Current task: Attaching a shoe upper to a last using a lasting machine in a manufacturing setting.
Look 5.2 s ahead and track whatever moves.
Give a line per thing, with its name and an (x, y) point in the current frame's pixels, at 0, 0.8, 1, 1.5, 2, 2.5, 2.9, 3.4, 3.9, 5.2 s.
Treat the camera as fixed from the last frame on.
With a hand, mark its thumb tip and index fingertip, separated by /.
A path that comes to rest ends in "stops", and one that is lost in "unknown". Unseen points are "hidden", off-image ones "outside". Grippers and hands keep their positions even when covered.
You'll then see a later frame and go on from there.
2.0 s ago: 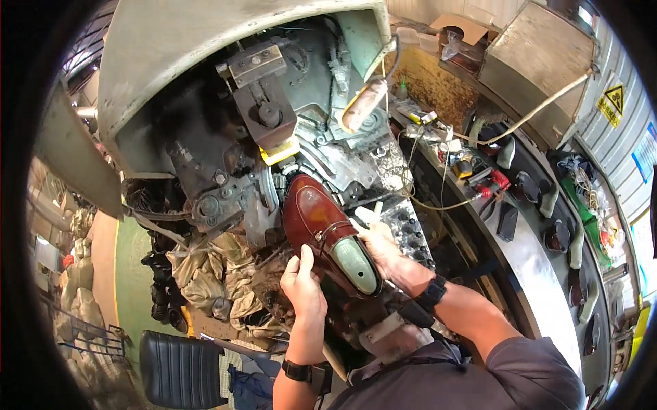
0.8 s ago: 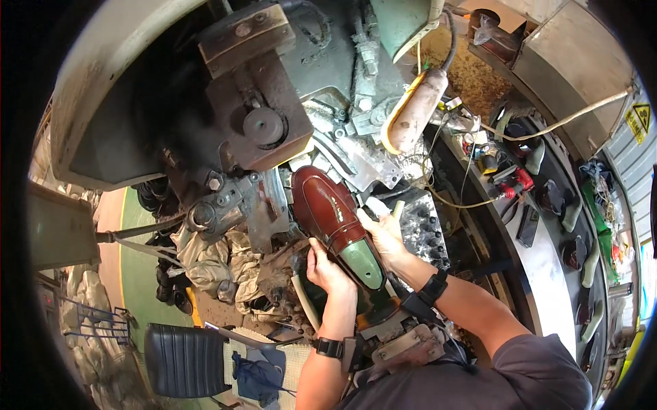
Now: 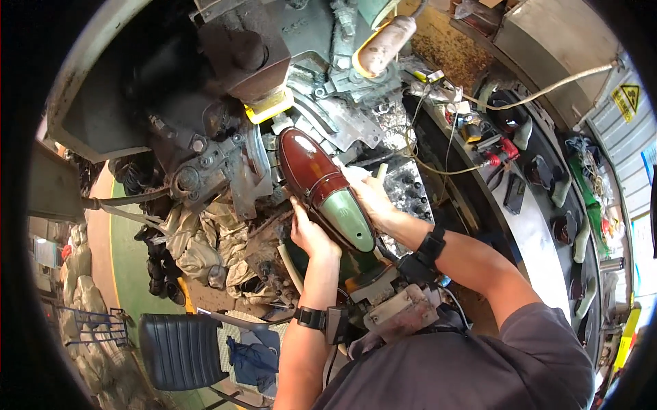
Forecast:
burgundy loafer on green last: hidden hidden hidden hidden hidden hidden (280, 398) (511, 331) (576, 316) (571, 388)
left hand: (289, 198)/(303, 191) (294, 198)/(317, 180) (291, 190)/(317, 175) (265, 278)/(266, 275) (299, 293)/(296, 286) (364, 291)/(357, 279) (232, 318)/(231, 300) (433, 211)/(448, 218) (533, 256)/(534, 264) (531, 281)/(528, 277)
right hand: (344, 168)/(337, 178) (348, 177)/(320, 189) (352, 179)/(326, 187) (413, 197)/(410, 197) (409, 212)/(413, 219) (433, 203)/(429, 198) (407, 343)/(377, 302) (486, 389)/(553, 299) (561, 354)/(593, 302) (563, 365)/(561, 366)

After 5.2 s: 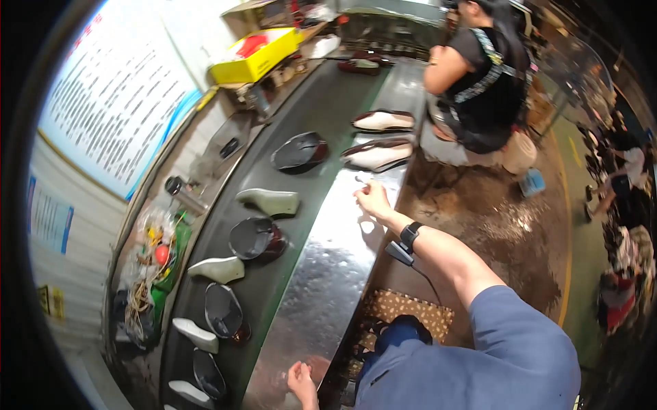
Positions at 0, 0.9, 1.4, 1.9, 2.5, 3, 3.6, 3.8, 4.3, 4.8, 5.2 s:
green shoe last: (218, 270) (218, 270) (219, 260) (275, 360) (293, 382) (293, 382) (293, 382) (293, 382) (320, 371) (329, 376) outside
burgundy leather shoe upper: (257, 239) (257, 239) (257, 239) (269, 221) (233, 284) (271, 407) (273, 394) (302, 380) (306, 364) (312, 369) (292, 405)
green shoe last: (269, 202) (310, 212) (310, 295) (322, 295) stops
burgundy leather shoe upper: (300, 153) (342, 176) (334, 256) (339, 248) stops
left hand: (303, 365)/(300, 363) (284, 328)/(283, 324) (223, 249)/(220, 261) (268, 371)/(271, 347) (274, 364)/(256, 358) outside/(245, 409) outside/(251, 396) (263, 384)/(273, 372) (266, 368)/(267, 368) (281, 364)/(276, 370) outside
right hand: (356, 192)/(358, 188) (341, 230)/(331, 208) (346, 316)/(346, 300) (279, 220)/(304, 216) (253, 293)/(243, 266) outside/(269, 406) outside/(284, 401) (364, 384)/(364, 380) (345, 381)/(318, 354) (350, 379)/(328, 359) outside

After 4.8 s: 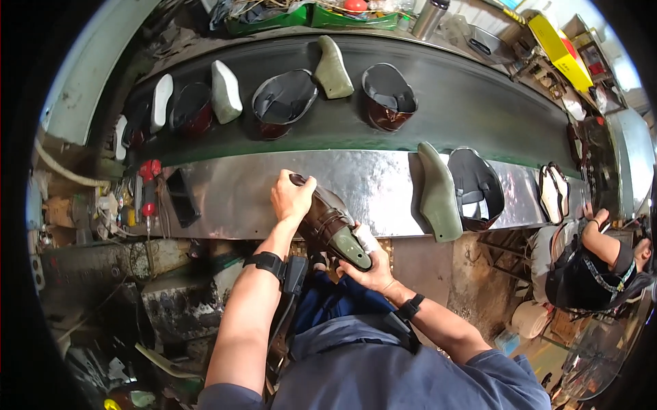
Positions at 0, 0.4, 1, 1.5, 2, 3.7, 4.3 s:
green shoe last: (345, 244) (285, 254) (203, 398) outside (162, 403) (164, 395) (165, 393)
burgundy leather shoe upper: (324, 217) (258, 220) (178, 368) (157, 392) (147, 388) (146, 378) (149, 376)
left hand: (312, 180)/(294, 178) (223, 180)/(214, 183) (133, 361)/(138, 362) (155, 403)/(145, 397) (160, 408)/(158, 401) (162, 395)/(158, 384) (162, 395)/(159, 384)
right hand: (343, 266)/(356, 229) (272, 208)/(266, 227) (173, 368)/(166, 357) (150, 395)/(152, 385) (143, 381)/(141, 366) (144, 376)/(145, 374) (144, 370)/(144, 367)

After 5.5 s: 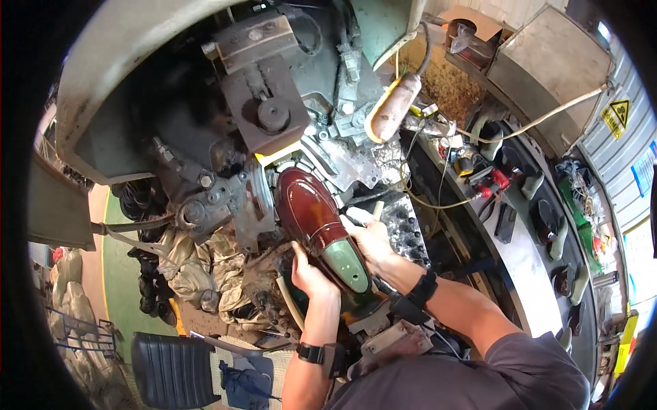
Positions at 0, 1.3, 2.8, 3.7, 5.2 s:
left hand: (290, 243)/(305, 235) (293, 240)/(306, 232) (292, 235)/(314, 221) (346, 360)/(342, 350) (567, 286)/(566, 291)
right hand: (341, 217)/(344, 210) (342, 210)/(345, 207) (347, 220)/(326, 233) (395, 238)/(391, 240) (586, 341)/(588, 312)

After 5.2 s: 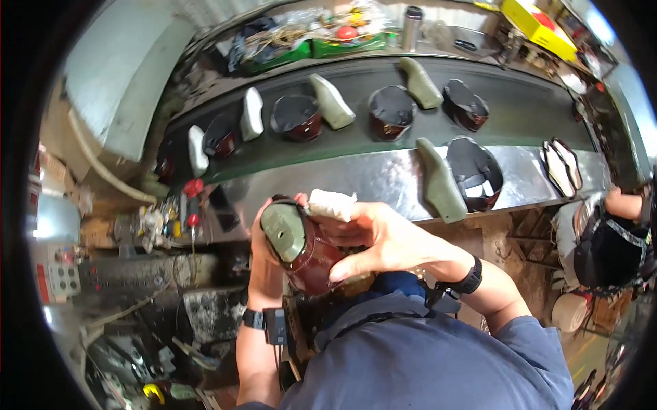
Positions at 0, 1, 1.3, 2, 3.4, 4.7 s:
burgundy loafer on green last: (302, 246) (533, 173) stops
green shoe last: (440, 181) (437, 186) (428, 193) (407, 175) (395, 227) hidden
burgundy leather shoe upper: (474, 174) (474, 174) (477, 179) (444, 178) (389, 199) (366, 200)
left hand: (274, 211)/(296, 198) (450, 193)/(420, 181) (429, 188)/(424, 187) (438, 161)/(456, 168) (374, 167)/(371, 170) (339, 166)/(323, 168)
right hand: (336, 281)/(310, 214) (525, 201)/(541, 212) (485, 208)/(487, 207) (439, 214)/(448, 186) (396, 263)/(395, 253) (378, 237)/(390, 202)

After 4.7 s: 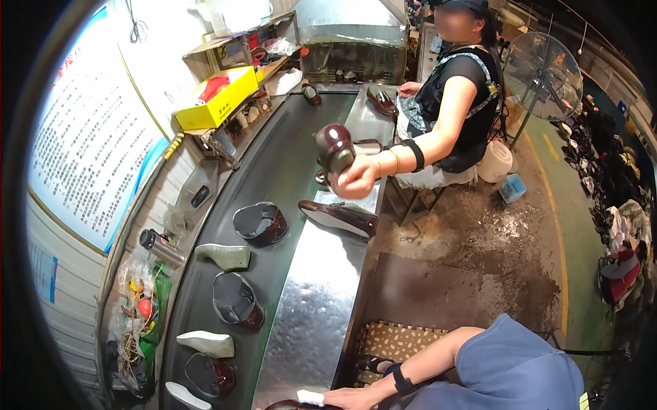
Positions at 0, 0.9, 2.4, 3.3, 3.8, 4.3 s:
burgundy leather shoe upper: (298, 406) outside outside stops
burgundy loafer on green last: (335, 150) (335, 150) (321, 406) (328, 392) (331, 392) (307, 365)
left hand: (260, 408)/outside outside outside/(241, 407) outside outside outside
right hand: outside/(305, 400) (322, 342)/(307, 322) outside outside/(277, 387) outside/(267, 401) outside/(259, 400)

